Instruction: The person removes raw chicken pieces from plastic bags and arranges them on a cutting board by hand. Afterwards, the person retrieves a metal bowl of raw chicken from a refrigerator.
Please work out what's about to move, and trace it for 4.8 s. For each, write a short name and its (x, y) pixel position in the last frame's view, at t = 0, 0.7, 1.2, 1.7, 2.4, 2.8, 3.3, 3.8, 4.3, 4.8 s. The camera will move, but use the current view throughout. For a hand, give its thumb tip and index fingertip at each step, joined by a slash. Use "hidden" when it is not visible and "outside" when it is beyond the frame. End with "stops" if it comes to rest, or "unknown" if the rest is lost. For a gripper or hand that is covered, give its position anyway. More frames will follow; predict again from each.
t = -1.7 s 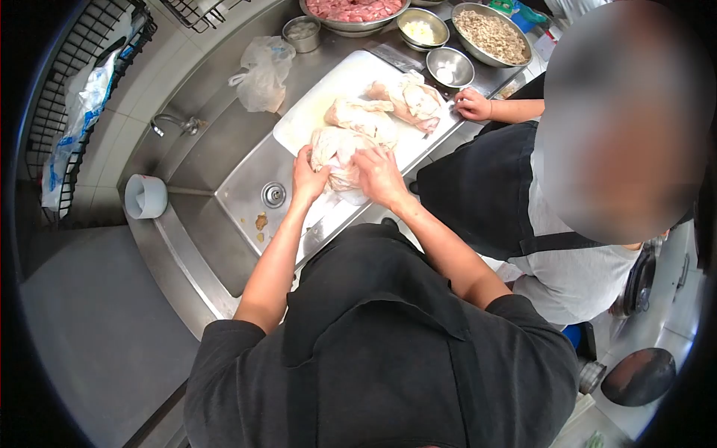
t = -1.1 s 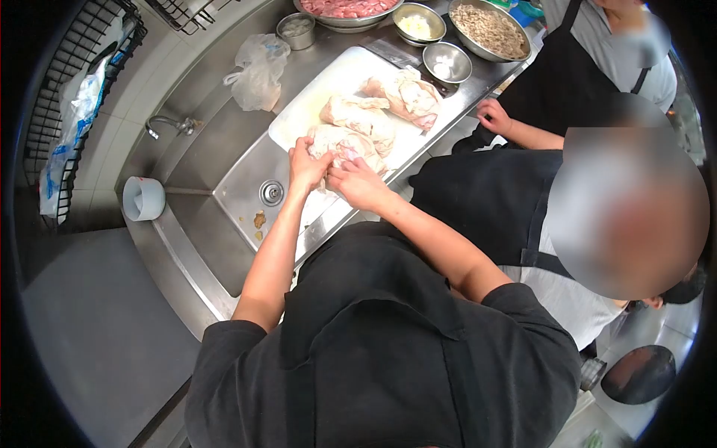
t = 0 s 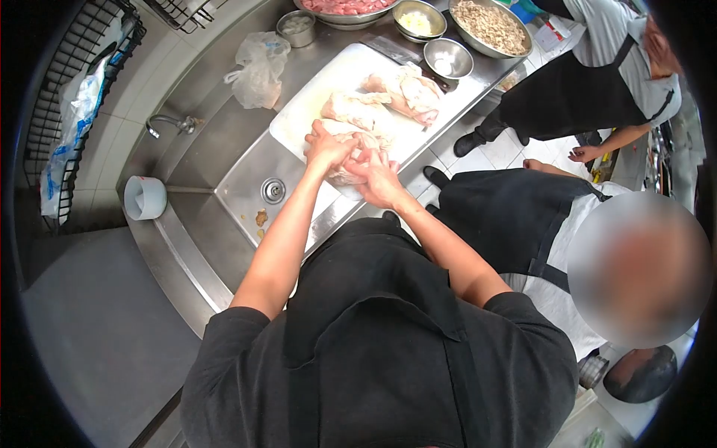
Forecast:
left hand: (355, 142)/(314, 124) (347, 141)/(318, 121) (348, 132)/(333, 121) (344, 138)/(338, 124) (366, 153)/(367, 144) (365, 146)/(364, 140) (367, 155)/(361, 149) (344, 143)/(340, 142) (349, 170)/(345, 155) (346, 171)/(338, 157)
right hand: (363, 186)/(353, 164) (361, 142)/(379, 139) (354, 152)/(357, 140) (372, 146)/(371, 143) (377, 149)/(376, 147) (378, 153)/(375, 150) (379, 156)/(379, 149) (374, 166)/(374, 156) (368, 165)/(372, 154) (365, 175)/(371, 161)

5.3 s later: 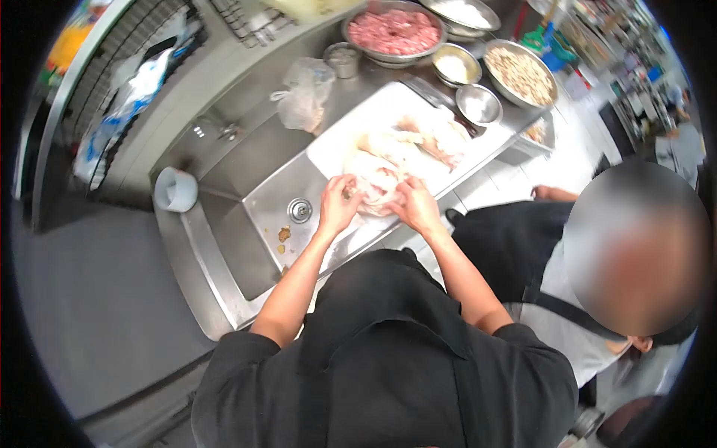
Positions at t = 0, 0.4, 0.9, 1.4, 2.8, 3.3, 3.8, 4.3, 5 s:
gray refrigerator door: hidden (137, 413) (150, 415) outside (160, 436) (160, 436) (160, 436) (160, 436) hidden
metal bowl of raw chicken: hidden hidden hidden (188, 345) (187, 341) (196, 350) (233, 382) (250, 333) (313, 129)
left hand: (360, 194)/(353, 179) (226, 327)/(237, 324) (174, 419)/(177, 411) (293, 418)/(290, 418) (188, 338)/(194, 338) (200, 360)/(200, 354) (236, 400)/(235, 392) (245, 351)/(244, 346) (293, 147)/(298, 143)
right hand: (393, 201)/(399, 189) (322, 226)/(324, 222) (276, 312)/(279, 307) (252, 360)/(254, 356) (270, 374)/(278, 369) (275, 373)/(282, 369) (277, 343)/(284, 339) (303, 304)/(309, 298) (366, 239)/(373, 238)

